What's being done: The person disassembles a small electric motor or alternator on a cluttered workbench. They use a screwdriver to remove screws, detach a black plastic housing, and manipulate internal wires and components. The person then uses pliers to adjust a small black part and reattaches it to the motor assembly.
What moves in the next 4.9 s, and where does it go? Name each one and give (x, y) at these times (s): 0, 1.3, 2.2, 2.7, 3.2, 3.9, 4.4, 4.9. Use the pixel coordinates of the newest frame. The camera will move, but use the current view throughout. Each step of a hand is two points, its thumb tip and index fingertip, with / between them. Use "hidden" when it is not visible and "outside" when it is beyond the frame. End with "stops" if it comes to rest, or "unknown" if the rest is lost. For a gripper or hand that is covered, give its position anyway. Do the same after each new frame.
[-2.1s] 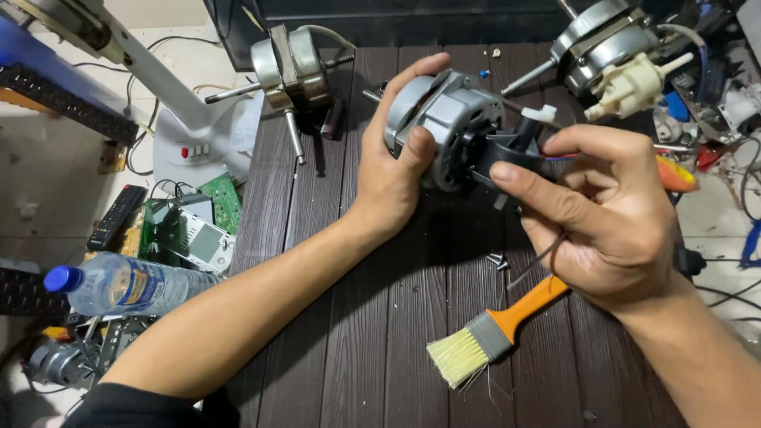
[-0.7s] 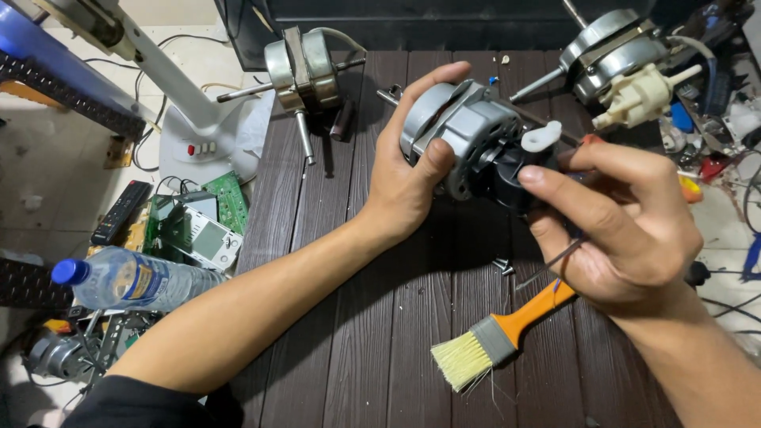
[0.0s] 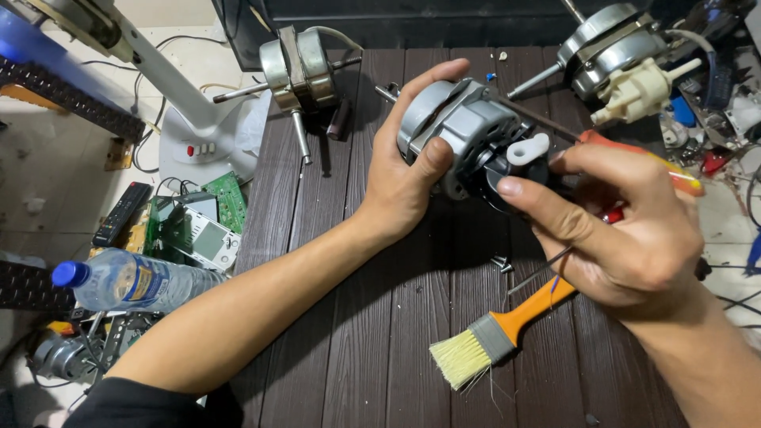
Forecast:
silver fan motor: (452, 128) (458, 135) (462, 136) (465, 125) (444, 104) (419, 102) (422, 103) (426, 105)
black plastic gearbox housing with white crank: (516, 178) (522, 182) (525, 181) (526, 170) (476, 150) (475, 134) (486, 131) (495, 126)
screwdriver with translucent red handle: (601, 224) (602, 226) (606, 225) (577, 240) (618, 223) (546, 282) (552, 262) (525, 203)
small silver screw: (502, 260) (502, 260) (502, 260) (502, 260) (502, 260) (502, 260) (503, 252) (487, 176)
left hand: (442, 149)/(460, 71) (438, 153)/(469, 73) (417, 170)/(477, 75) (492, 199)/(467, 75) (445, 145)/(461, 60) (439, 138)/(411, 45) (452, 144)/(408, 40) (461, 143)/(409, 43)
right hand: (521, 185)/(514, 180) (526, 188)/(528, 189) (525, 186)/(526, 181) (516, 188)/(546, 159) (559, 177)/(601, 147) (519, 266)/(500, 255) (525, 268)/(513, 258) (500, 178)/(509, 172)

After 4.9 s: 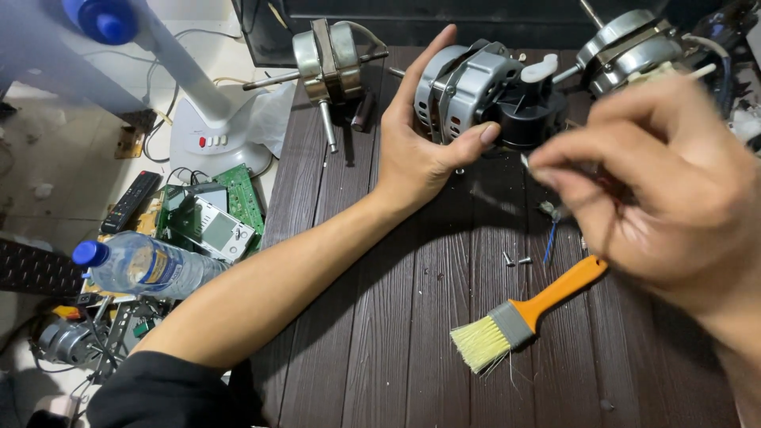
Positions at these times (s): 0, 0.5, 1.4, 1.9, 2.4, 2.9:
black plastic gearbox housing with white crank: (530, 114) (518, 137) (530, 127) (537, 122) stops
screwdriver with translucent red handle: (552, 191) (526, 115) (512, 118) (550, 100) (603, 148) (581, 147)
small silver screw: (524, 159) hidden hidden (497, 131) (495, 124) (499, 125)
left hand: (496, 129)/(450, 34) (501, 135)/(448, 32) (497, 130)/(447, 32) (507, 147)/(458, 42) (498, 137)/(451, 44) (502, 139)/(453, 43)
right hand: (537, 161)/(546, 156) (513, 123)/(514, 103) (524, 122)/(522, 106) (509, 124)/(522, 112) (551, 131)/(586, 82) (606, 161)/(598, 129)

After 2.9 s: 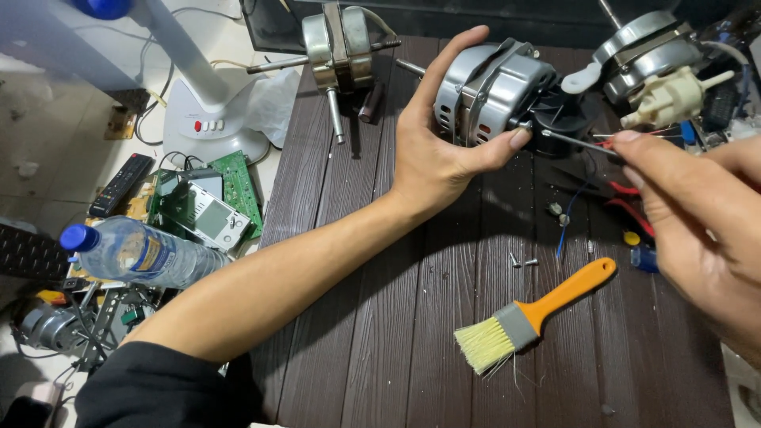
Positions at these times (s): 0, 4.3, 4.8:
screwdriver with translucent red handle: (604, 150) (659, 156) (661, 150)
small silver screw: (524, 124) (516, 115) (514, 112)
right hand: (630, 166)/(624, 132) (681, 159)/(698, 146) (695, 165)/(704, 134)

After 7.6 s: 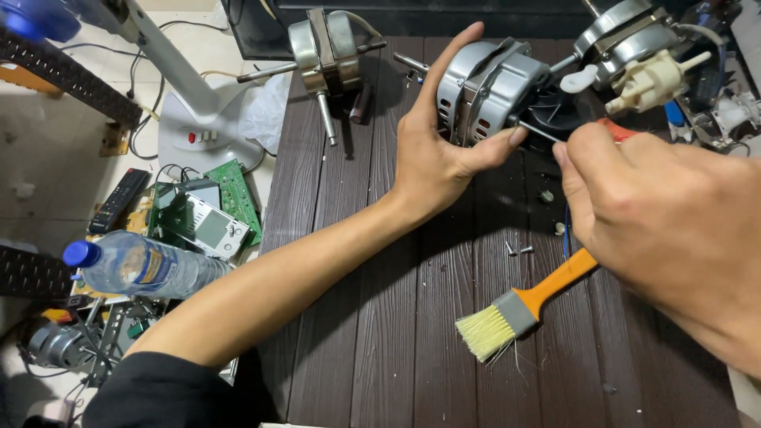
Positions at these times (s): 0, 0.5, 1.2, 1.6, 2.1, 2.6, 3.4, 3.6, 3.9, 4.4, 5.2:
silver fan motor: (487, 93) (509, 101) (464, 73) (453, 77) (451, 74) (480, 95) (484, 99) (482, 94) (472, 92) (476, 93) (446, 81)
black plastic gearbox housing with white crank: (554, 112) (575, 131) (501, 106) (492, 100) (482, 105) (504, 157) (511, 159) (511, 154) (496, 149) (497, 152) (475, 122)
screwdriver with translucent red handle: (552, 138) (578, 154) (543, 244) (547, 254) (555, 252) (573, 219) (618, 138) (615, 133) (587, 111) (595, 136) (652, 167)
small silver screw: (517, 121) (540, 135) hidden hidden hidden hidden hidden hidden hidden hidden hidden
small silver screw: (526, 250) (526, 250) (526, 250) (531, 251) (533, 256) (703, 215) (598, 158) (569, 142) (523, 117) (525, 116) hidden
left hand: (526, 136)/(476, 30) (540, 147)/(500, 34) (467, 106)/(469, 36) (457, 103)/(462, 39) (445, 88)/(466, 39) (473, 128)/(486, 50) (481, 134)/(492, 51) (481, 129)/(492, 50) (467, 122)/(482, 50) (470, 123)/(484, 52) (442, 103)/(456, 41)
right hand: (571, 139)/(609, 177) (601, 167)/(621, 181) (533, 262)/(527, 247) (536, 267)/(537, 244) (543, 264)/(540, 255) (684, 225)/(685, 218) (549, 123)/(558, 127) (542, 115)/(562, 112) (522, 115)/(538, 118) (529, 112)/(538, 105) (608, 140)/(594, 115)

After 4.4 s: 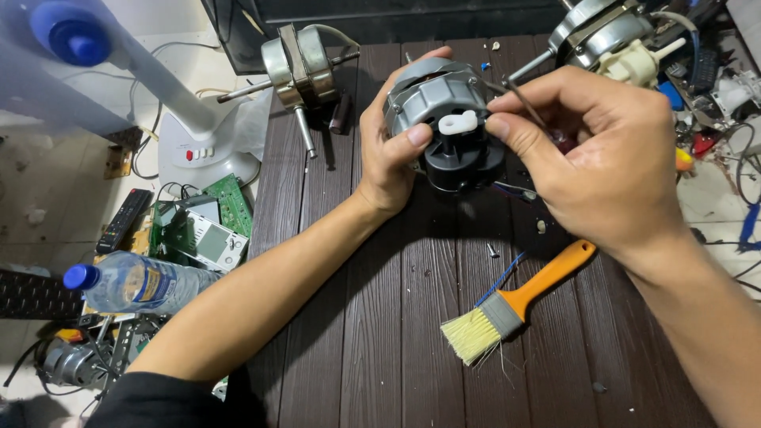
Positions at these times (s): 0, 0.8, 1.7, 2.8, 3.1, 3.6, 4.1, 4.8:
silver fan motor: (435, 100) (408, 89) (418, 91) (407, 85) (404, 80) (398, 83) stops
black plastic gearbox housing with white crank: (461, 157) (441, 128) (451, 139) (446, 125) (442, 117) (436, 106) (430, 105) (428, 105)
screwdriver with translucent red handle: (554, 136) (611, 165) (531, 135) (582, 126) (558, 103) (536, 110) (513, 75) (518, 70)
small silver screw: (484, 120) hidden (474, 104) (465, 92) (460, 84) (453, 75) (448, 73) (444, 73)
left hand: (427, 132)/(443, 58) (402, 112)/(418, 48) (415, 121)/(423, 50) (406, 111)/(416, 47) (402, 105)/(413, 45) (393, 96)/(409, 44) (390, 95)/(408, 46) (386, 97)/(404, 48)
right hand: (489, 116)/(496, 108) (567, 140)/(551, 115) (560, 140)/(547, 121) (529, 133)/(579, 94) (517, 112)/(584, 84) (481, 91)/(585, 81) (457, 91)/(576, 66) (464, 83)/(592, 42)

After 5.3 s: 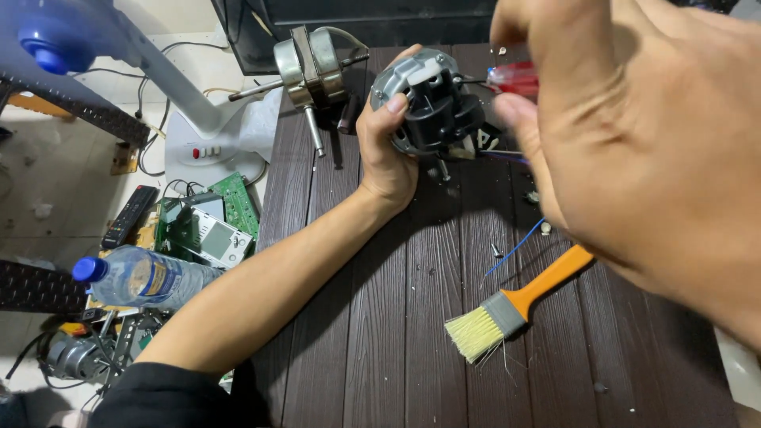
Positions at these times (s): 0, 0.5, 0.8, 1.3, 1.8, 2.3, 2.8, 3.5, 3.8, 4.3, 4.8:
silver fan motor: (404, 86) (421, 93) (438, 102) (446, 118) (463, 136) (471, 141) (470, 139) (465, 132) (447, 107) (420, 93) (417, 77)
black plastic gearbox housing with white crank: (440, 112) (457, 133) (477, 147) (491, 178) (511, 195) (520, 194) (521, 188) (521, 180) (509, 148) (455, 81) (467, 71)
screwdriver with translucent red handle: (511, 80) (570, 136) (568, 206) (545, 206) (551, 195) (551, 185) (550, 172) (547, 154) (603, 135) (516, 249) (519, 243)
small silver screw: (458, 80) (476, 96) (494, 111) (498, 130) (520, 152) hidden hidden hidden hidden hidden hidden
left hand: (403, 102)/(419, 48) (422, 122)/(420, 48) (424, 129)/(434, 49) (464, 156)/(451, 76) (484, 172)/(480, 94) (493, 177)/(488, 85) (497, 177)/(488, 86) (494, 164)/(481, 80) (478, 129)/(459, 61) (374, 63)/(435, 45) (429, 113)/(426, 36)
right hand: (486, 88)/(599, 81) (569, 150)/(598, 128) (554, 218)/(585, 193) (560, 231)/(552, 210) (566, 212)/(559, 197) (570, 192)/(578, 208) (567, 184)/(568, 200) (562, 164)/(597, 223) (587, 140)/(612, 158) (490, 268)/(486, 253) (492, 260)/(493, 252)

